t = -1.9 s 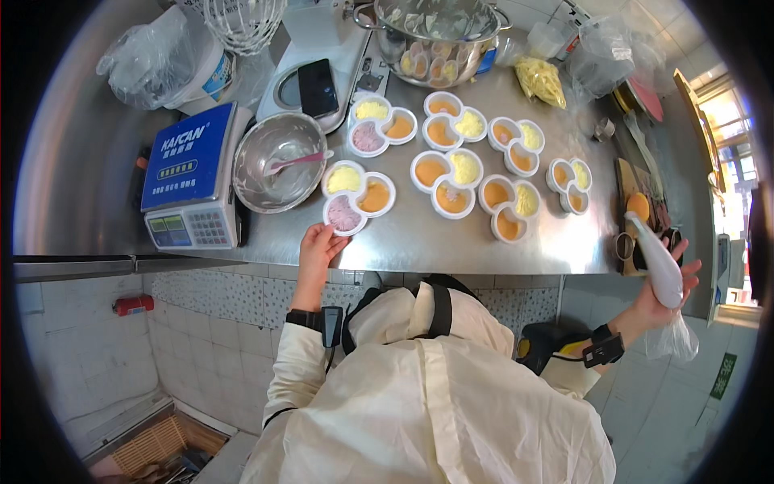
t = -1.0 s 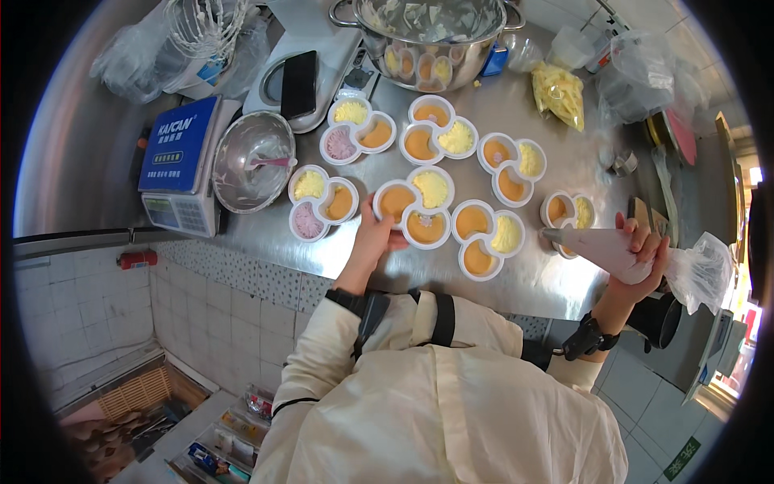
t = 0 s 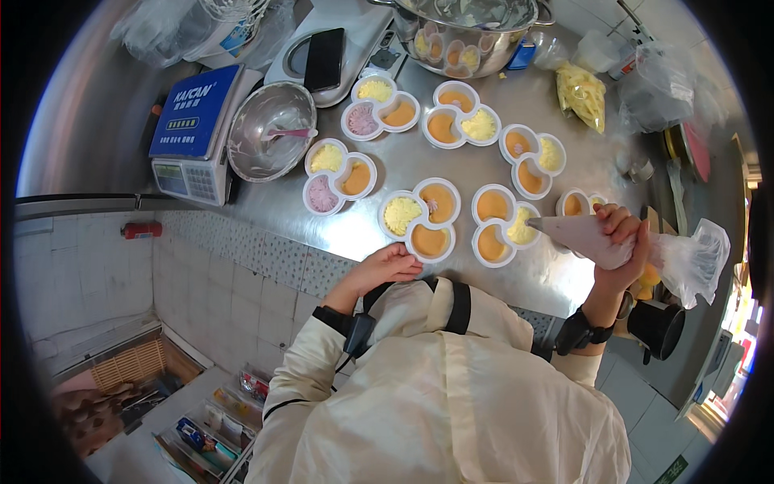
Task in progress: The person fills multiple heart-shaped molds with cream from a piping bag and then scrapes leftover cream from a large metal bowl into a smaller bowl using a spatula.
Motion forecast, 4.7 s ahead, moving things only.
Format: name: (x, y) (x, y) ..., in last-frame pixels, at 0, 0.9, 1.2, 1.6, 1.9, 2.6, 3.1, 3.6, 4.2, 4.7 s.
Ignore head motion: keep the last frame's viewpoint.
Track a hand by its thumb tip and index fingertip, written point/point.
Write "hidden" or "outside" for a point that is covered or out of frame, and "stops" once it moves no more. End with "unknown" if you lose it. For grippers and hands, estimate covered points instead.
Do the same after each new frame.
piping bag of purple cream: (601, 240) (578, 232) (512, 207) (474, 199) (471, 200) (476, 198) (472, 198) (480, 202) (477, 205) (483, 200)
left hand: (408, 253)/(411, 253) (396, 221)/(392, 223) (389, 223)/(392, 225) (403, 221)/(405, 210) stops
right hand: (646, 220)/(619, 241) (628, 212)/(590, 231) (562, 183)/(520, 205) (513, 165)/(479, 198) (506, 166)/(478, 201) (511, 167)/(483, 202) (506, 169)/(478, 204) (517, 173)/(486, 208) (507, 176)/(483, 212) (520, 177)/(487, 210)

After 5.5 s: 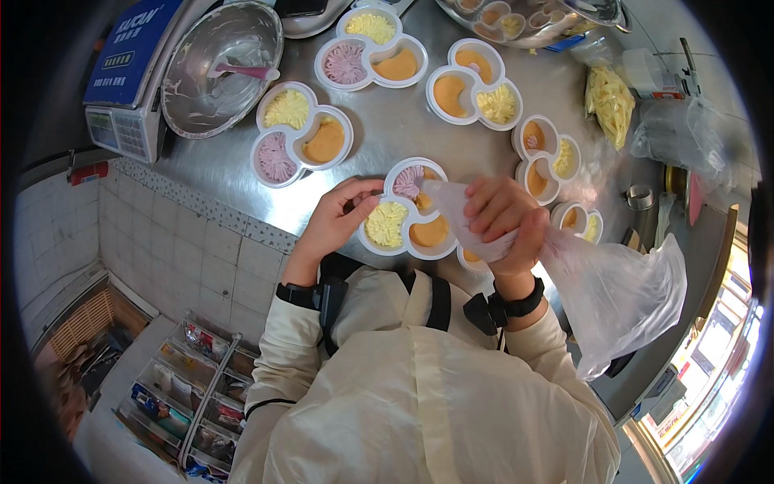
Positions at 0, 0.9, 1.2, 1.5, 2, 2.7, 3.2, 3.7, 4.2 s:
piping bag of purple cream: (487, 221) (486, 223) (479, 234) (498, 232) (489, 227) (490, 215) (500, 205) (522, 208) (535, 206)
white three-compartment mold: (410, 211) (410, 211) (410, 211) (410, 211) (410, 211) (410, 211) (410, 211) (423, 201) (424, 198)
left hand: (377, 197)/(384, 183) (378, 198)/(384, 183) (377, 199)/(383, 183) (376, 198)/(384, 184) (377, 198)/(383, 183) (379, 199)/(384, 184) (378, 200)/(384, 184) (399, 170)/(402, 152) (410, 229)/(403, 237)
right hand: (542, 211)/(492, 236) (532, 215)/(489, 236) (528, 227)/(485, 247) (550, 213)/(501, 243) (542, 203)/(498, 237) (536, 172)/(501, 218) (545, 163)/(507, 209) (567, 161)/(537, 208) (586, 170)/(549, 208)

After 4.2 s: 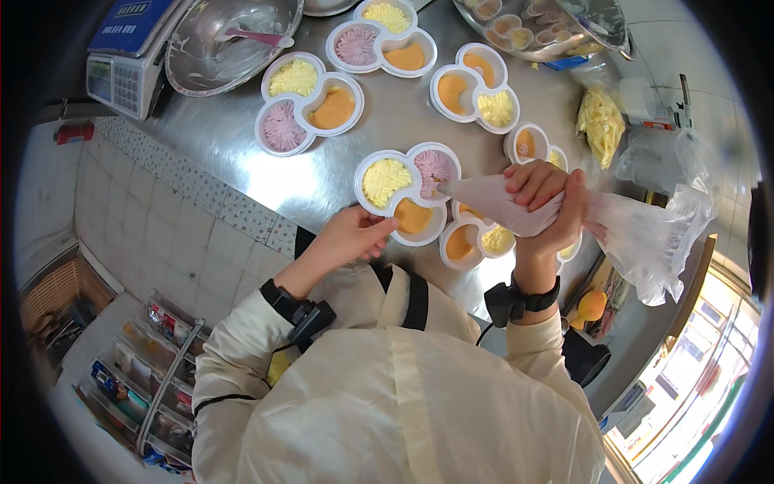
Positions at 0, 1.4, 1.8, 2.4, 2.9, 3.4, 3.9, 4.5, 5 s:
piping bag of purple cream: (526, 203) (475, 224) (486, 223) (474, 222) (481, 217) (531, 232) (592, 267) (590, 284) (583, 323)
white three-compartment mold: (411, 191) (378, 182) (379, 181) (379, 181) (379, 181) (379, 180) (392, 169) (464, 155) (464, 155)
left hand: (394, 220)/(385, 228) (334, 196)/(331, 183) (335, 196)/(332, 183) (333, 194)/(331, 182) (334, 194)/(332, 183) (333, 193)/(331, 182) (344, 186)/(339, 185) (419, 67)/(406, 68) (432, 60)/(424, 54)
right hand: (579, 174)/(540, 206) (521, 191)/(482, 229) (536, 194)/(495, 229) (519, 186)/(485, 230) (526, 183)/(490, 221) (595, 215)/(543, 245) (636, 275)/(607, 284) (625, 297)/(602, 298) (606, 340)/(587, 333)

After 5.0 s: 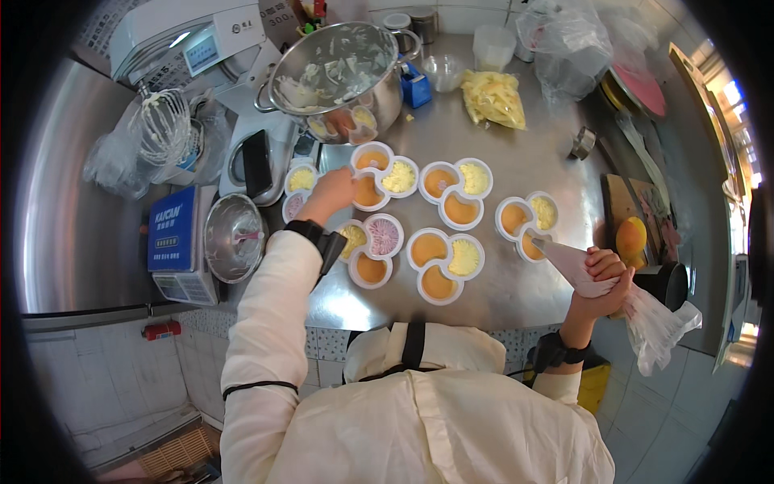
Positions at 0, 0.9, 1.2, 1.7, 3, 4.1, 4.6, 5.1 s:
piping bag of purple cream: (590, 272) (667, 201) (622, 199) (388, 255) (380, 255) (378, 260) stops
white three-compartment mold: (380, 177) (371, 299) (376, 269) (369, 277) stops
left hand: (351, 179)/(347, 177) (352, 312)/(353, 317) (353, 276)/(352, 277) (342, 274)/(342, 265) (337, 286)/(338, 274) stops
right hand: (630, 267)/(602, 278) (705, 204)/(697, 175) (666, 181)/(652, 157) (415, 208)/(390, 248) (400, 219)/(388, 256) (393, 226)/(389, 264) stops

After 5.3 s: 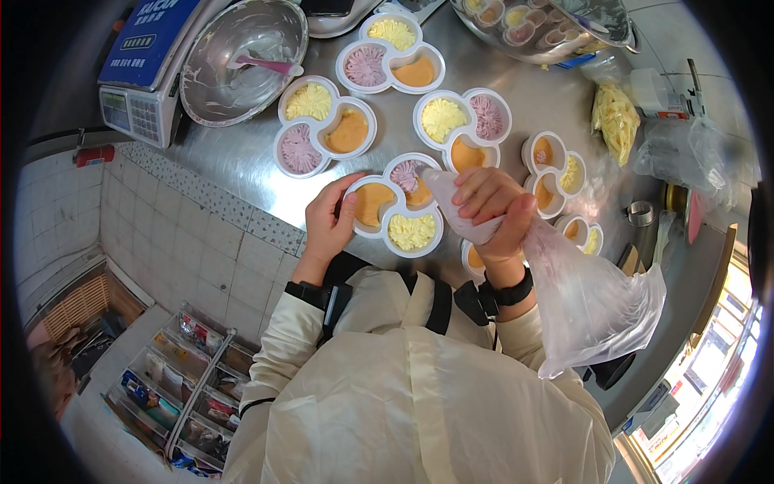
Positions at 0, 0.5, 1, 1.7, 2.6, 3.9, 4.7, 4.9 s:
piping bag of purple cream: (474, 208) (476, 220) (467, 222) (494, 227) (482, 219) (486, 197) (495, 181) (504, 193)
left hand: (355, 188)/(359, 173) (354, 188)/(358, 172) (355, 189)/(359, 173) (355, 189)/(359, 173) (355, 189)/(359, 173) (356, 186)/(361, 171) (364, 179)/(371, 162) (367, 164)/(375, 148)
right hand: (535, 197)/(480, 221) (531, 210)/(480, 232) (510, 212)/(472, 232) (557, 214)/(497, 239) (539, 196)/(489, 229) (534, 151)/(499, 197) (541, 121)/(510, 175) (549, 137)/(521, 189)

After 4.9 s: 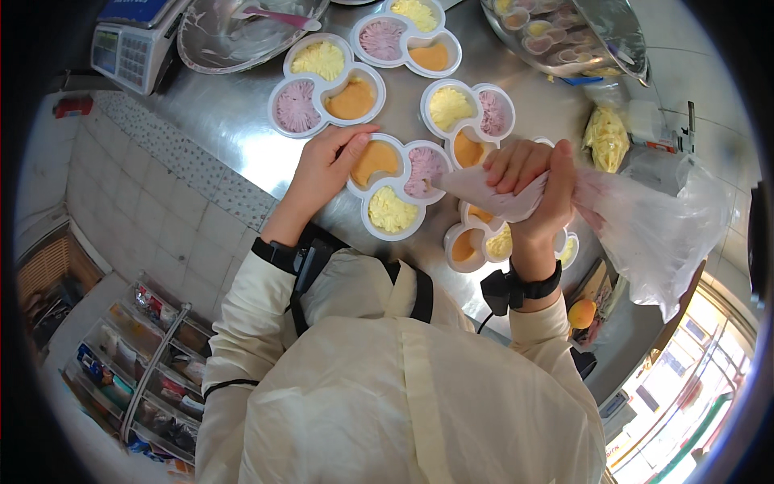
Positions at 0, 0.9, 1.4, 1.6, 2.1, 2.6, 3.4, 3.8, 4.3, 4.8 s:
piping bag of purple cream: (512, 188) (493, 187) (509, 178) (576, 207) (600, 299) (577, 332) (581, 364) (576, 358) (567, 324) (507, 282)
white three-compartment mold: (397, 180) (404, 181) (406, 179) (407, 178) (390, 172) (405, 157) (444, 126) stops
white three-compartment mold: (479, 232) (479, 232) (479, 232) (479, 232) (479, 232) (479, 232) (482, 224) (470, 232) (475, 250) (481, 229)
left hand: (363, 139)/(373, 125) (370, 202)/(358, 201) (372, 198)/(361, 197) (377, 194)/(365, 194) (357, 176)/(350, 181) (362, 153)/(356, 159) (456, 193)/(447, 187) (440, 199)/(434, 193) (444, 207)/(435, 201) (436, 220)/(427, 222)
right hand: (564, 143)/(529, 187) (525, 130)/(503, 177) (565, 131)/(530, 178) (639, 183)/(599, 219) (634, 302)/(617, 315) (601, 348)/(597, 351) (594, 384)/(599, 387) (604, 372)/(593, 376) (606, 328)/(572, 328) (551, 295)/(497, 287)

